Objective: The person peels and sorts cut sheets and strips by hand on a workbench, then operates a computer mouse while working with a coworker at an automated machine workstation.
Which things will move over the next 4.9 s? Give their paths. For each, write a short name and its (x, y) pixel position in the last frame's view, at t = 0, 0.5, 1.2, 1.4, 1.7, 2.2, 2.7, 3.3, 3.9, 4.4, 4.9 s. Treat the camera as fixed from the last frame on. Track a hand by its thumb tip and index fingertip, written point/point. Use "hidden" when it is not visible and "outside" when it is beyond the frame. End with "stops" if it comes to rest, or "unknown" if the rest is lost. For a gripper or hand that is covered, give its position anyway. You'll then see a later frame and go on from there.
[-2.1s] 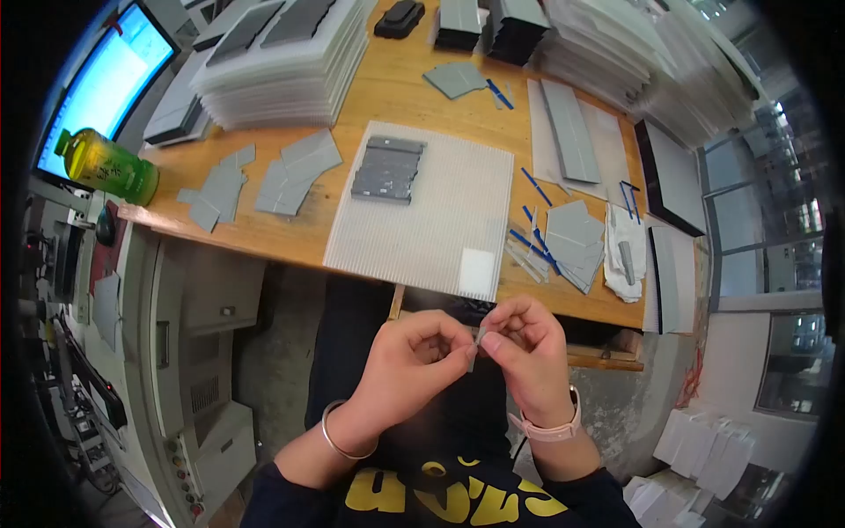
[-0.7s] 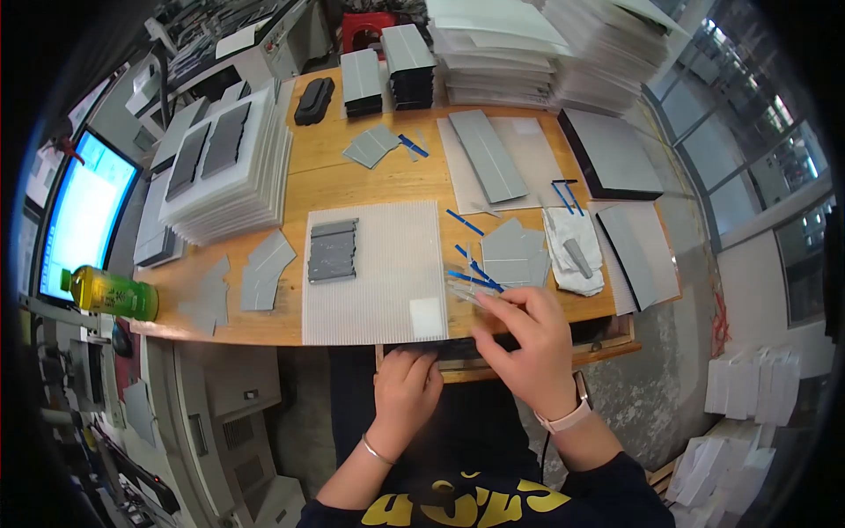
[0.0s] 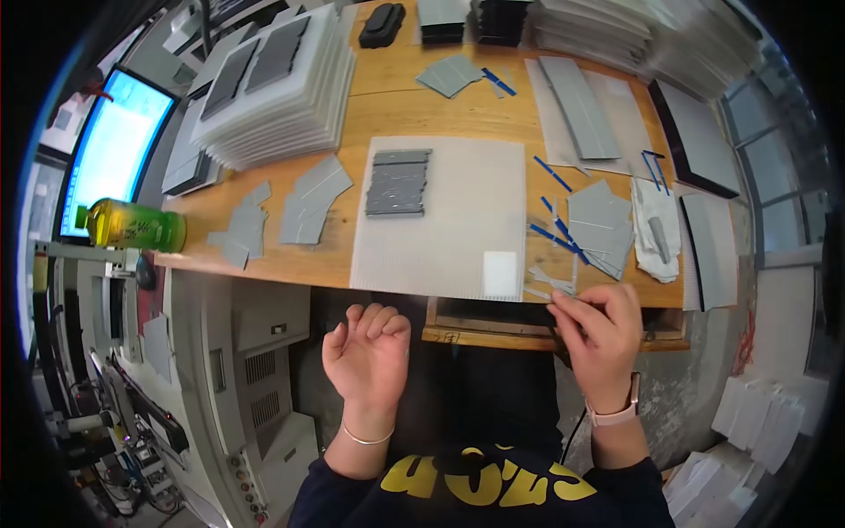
thin gray-and-blue strip: (539, 294) (549, 299) (549, 299) (549, 299) (548, 295) (556, 302) (568, 302) (529, 306) (555, 305) (569, 323) (567, 322)
thin gray-and-blue strip: hidden hidden hidden hidden hidden hidden hidden (564, 297) (621, 269) (585, 337) (579, 331)
left hand: (335, 326)/(346, 323) (305, 391)/(333, 361) (324, 442)/(358, 415) (328, 397)/(361, 382) (352, 382)/(386, 364) (537, 309)/(549, 293) (539, 310)/(549, 296) (525, 329)/(520, 326) (531, 322)/(540, 316) (540, 342)/(550, 326) (533, 344)/(545, 322)
right hand: (558, 310)/(564, 297) (478, 391)/(486, 365) (551, 349)/(557, 333) (568, 327)/(577, 311) (572, 316)/(577, 307) (576, 316)/(584, 305) (586, 311)/(598, 299) (591, 311)/(601, 300) (630, 292)/(633, 285) (610, 347)/(619, 333) (608, 333)/(619, 293)

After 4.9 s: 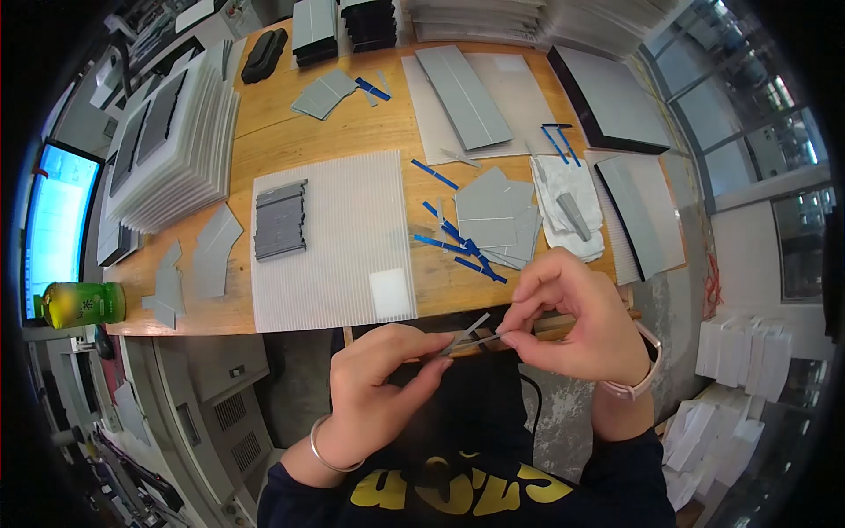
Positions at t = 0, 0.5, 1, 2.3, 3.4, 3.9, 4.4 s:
thin gray-and-blue strip: (467, 333) (465, 340) (462, 340) (446, 346) (423, 340) (410, 333) (419, 328)
thin gray-and-blue strip: (478, 269) (478, 269) (478, 269) (471, 286) (511, 285) (503, 297) (456, 335)
left hand: (435, 361)/(440, 338) (445, 363)/(448, 343) (443, 361)/(448, 347) (445, 360)/(446, 358) (423, 348)/(424, 345) (408, 338)/(411, 339) (428, 346)/(432, 337)
right hand: (510, 340)/(513, 295) (483, 353)/(489, 272) (468, 348)/(470, 314) (490, 315)/(493, 293) (519, 311)/(522, 299) (510, 329)/(500, 314) (467, 355)/(468, 341)

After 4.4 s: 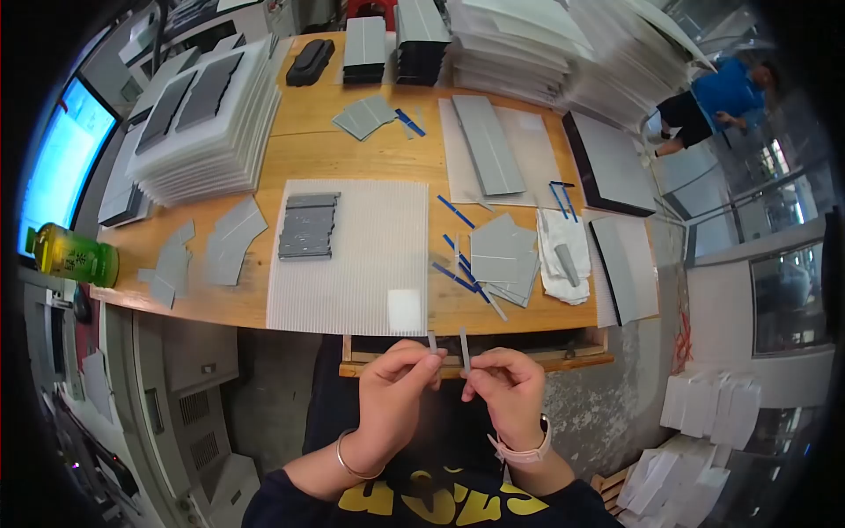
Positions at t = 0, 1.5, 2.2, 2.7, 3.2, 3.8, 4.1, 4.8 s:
thin gray-and-blue strip: (432, 343) (449, 355) (457, 359) (446, 374) (447, 358) (449, 403) (440, 410) (325, 393)
left hand: (434, 361)/(438, 354) (449, 374)/(449, 370) (450, 378)/(454, 369) (441, 381)/(442, 368) (432, 369)/(437, 374) (429, 380)/(441, 383) (422, 388)/(437, 388) (318, 397)/(332, 389)
right hand: (467, 373)/(470, 361) (472, 363)/(475, 351) (458, 377)/(465, 372) (449, 377)/(458, 374) (451, 405)/(456, 359) (448, 416)/(450, 374) (438, 430)/(438, 379) (620, 331)/(631, 305)

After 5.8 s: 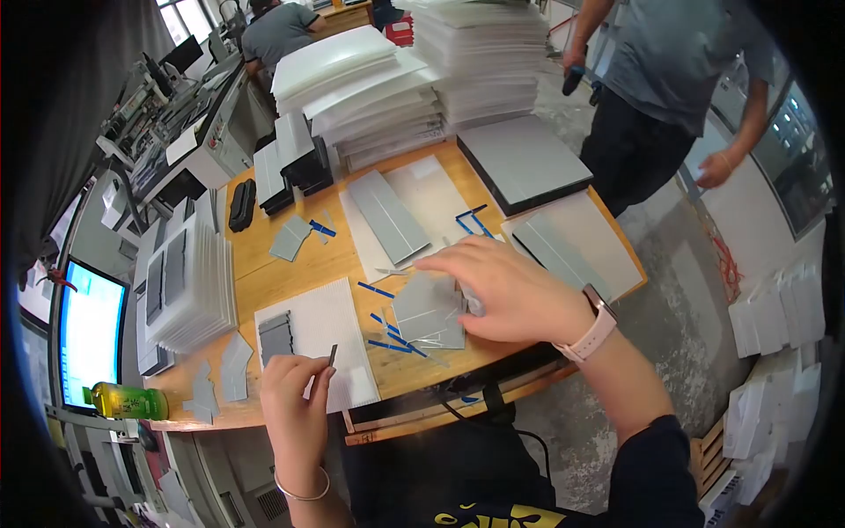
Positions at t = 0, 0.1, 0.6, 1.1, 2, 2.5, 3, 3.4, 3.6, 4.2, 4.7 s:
thin gray-and-blue strip: (331, 356) (338, 354) (350, 351) (351, 349) (339, 365) stops
gray cut sheet: (424, 309) (424, 309) (424, 309) (424, 309) (424, 309) (424, 309) (424, 309) (428, 313) (415, 313) (421, 336) (422, 315)
left hand: (324, 373)/(320, 363) (329, 371)/(324, 359) (344, 367)/(339, 359) (341, 365)/(337, 359) (426, 362)/(424, 323) (425, 358)/(421, 321) (417, 345)/(422, 299) (418, 347)/(417, 299) (419, 342)/(396, 290) (440, 359)/(380, 334) (409, 353)/(379, 314)
right hand: (466, 305)/(426, 264) (459, 305)/(411, 267) (460, 302)/(408, 267) (462, 308)/(430, 269) (460, 302)/(442, 277) (452, 274)/(441, 258) (476, 319)/(459, 323) (505, 323)/(482, 324) (493, 318)/(474, 314) (466, 323)/(454, 315) (460, 322)/(451, 283)

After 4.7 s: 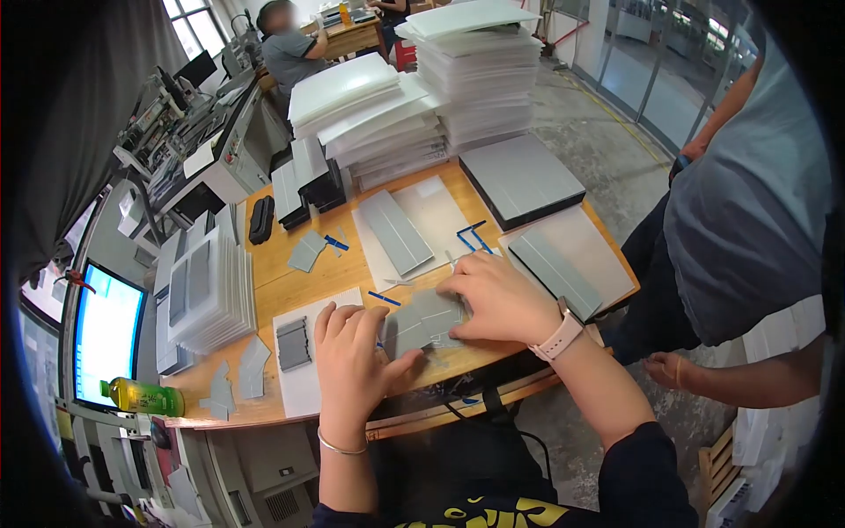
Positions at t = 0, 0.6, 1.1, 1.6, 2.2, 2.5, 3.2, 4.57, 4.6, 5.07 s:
left hand: (412, 353)/(385, 317) (424, 348)/(405, 309) (145, 448)/(124, 443) (234, 477)/(240, 466) (387, 427)/(378, 406) (417, 392)/(411, 360) (435, 387)/(429, 347) (300, 468)/(280, 454) (297, 476)/(276, 461) (357, 501)/(333, 486)
right hand: (458, 326)/(450, 292) (459, 318)/(448, 283) (439, 406)/(414, 384) (439, 447)/(418, 429) (448, 341)/(427, 274) (454, 339)/(426, 275) (452, 338)/(418, 283) (427, 473)/(373, 447) (418, 509)/(360, 493) (338, 487)/(333, 475)

